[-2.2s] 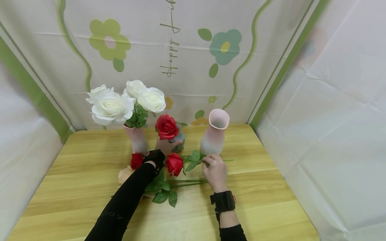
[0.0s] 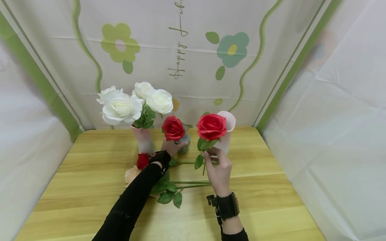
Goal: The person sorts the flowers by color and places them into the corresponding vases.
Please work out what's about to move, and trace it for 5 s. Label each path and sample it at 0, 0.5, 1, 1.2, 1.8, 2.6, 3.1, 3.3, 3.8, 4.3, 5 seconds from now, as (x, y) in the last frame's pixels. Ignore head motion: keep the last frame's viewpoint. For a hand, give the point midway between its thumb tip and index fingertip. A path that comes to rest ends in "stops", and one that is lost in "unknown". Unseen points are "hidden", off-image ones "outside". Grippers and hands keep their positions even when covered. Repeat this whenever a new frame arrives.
red rose: (212, 128) (223, 123) (240, 118) (240, 117) (205, 101) (182, 104) (186, 113) (192, 115) stops
right hand: (206, 153) (208, 144) (211, 128) (210, 124) (193, 116) (183, 123) (186, 132) (186, 137) (187, 157) (185, 165) (179, 167)

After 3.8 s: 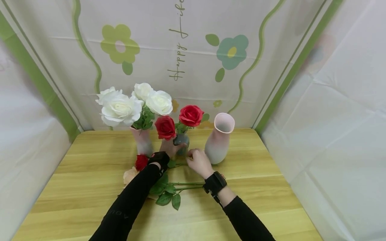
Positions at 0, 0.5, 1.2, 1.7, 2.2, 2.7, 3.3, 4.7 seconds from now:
red rose: (142, 161) (142, 161) (142, 162) (143, 163) (145, 165) (164, 176) (176, 166) (178, 127)
right hand: (186, 158) (183, 166) (178, 168) (180, 169) (188, 171) (203, 170) (220, 160) (208, 150)

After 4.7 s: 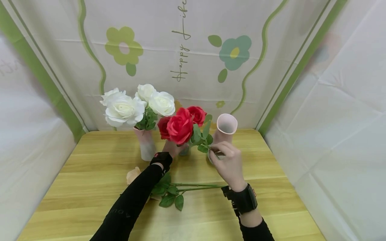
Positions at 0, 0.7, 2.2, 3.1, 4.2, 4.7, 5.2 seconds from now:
red rose: (180, 128) (225, 101) (246, 108) (195, 122) (182, 111) (185, 107) (188, 107)
right hand: (211, 150) (208, 142) (206, 121) (194, 134) (182, 128) (187, 134) (194, 164)

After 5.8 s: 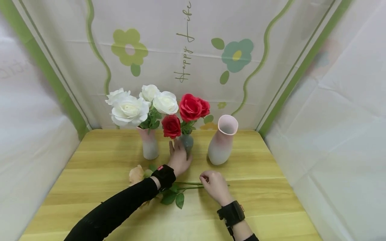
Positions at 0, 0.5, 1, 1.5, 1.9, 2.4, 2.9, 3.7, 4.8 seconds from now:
peach rose: (137, 175) (137, 175) (137, 175) (137, 175) (136, 175) (141, 177) (147, 179) (189, 181) (190, 207)
peach rose: (168, 196) (168, 196) (168, 196) (168, 196) (168, 196) (176, 194) (180, 192) (166, 204) (166, 205)
left hand: (186, 147) (212, 148) (223, 138) stops
right hand: (199, 179) (198, 184) (197, 185) (196, 187) (197, 186) (201, 185) (210, 182) (221, 173) (223, 174)

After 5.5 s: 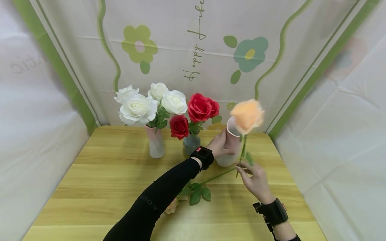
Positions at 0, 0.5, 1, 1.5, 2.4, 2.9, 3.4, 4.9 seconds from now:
peach rose: (247, 116) (312, 106) (360, 100) (374, 99) (370, 107) (318, 67) (254, 61) (228, 98)
right hand: (237, 168) (250, 162) (260, 147) (266, 135) (266, 125) (249, 124) (239, 125) (240, 155)

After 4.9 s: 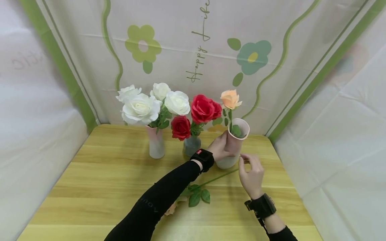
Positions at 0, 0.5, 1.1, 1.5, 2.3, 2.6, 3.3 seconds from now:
peach rose: (171, 208) (171, 208) (171, 208) (171, 208) (190, 223) (196, 214) (266, 107)
right hand: (241, 157) (220, 179) (208, 184) (208, 188) (228, 188) (238, 182) (253, 154)

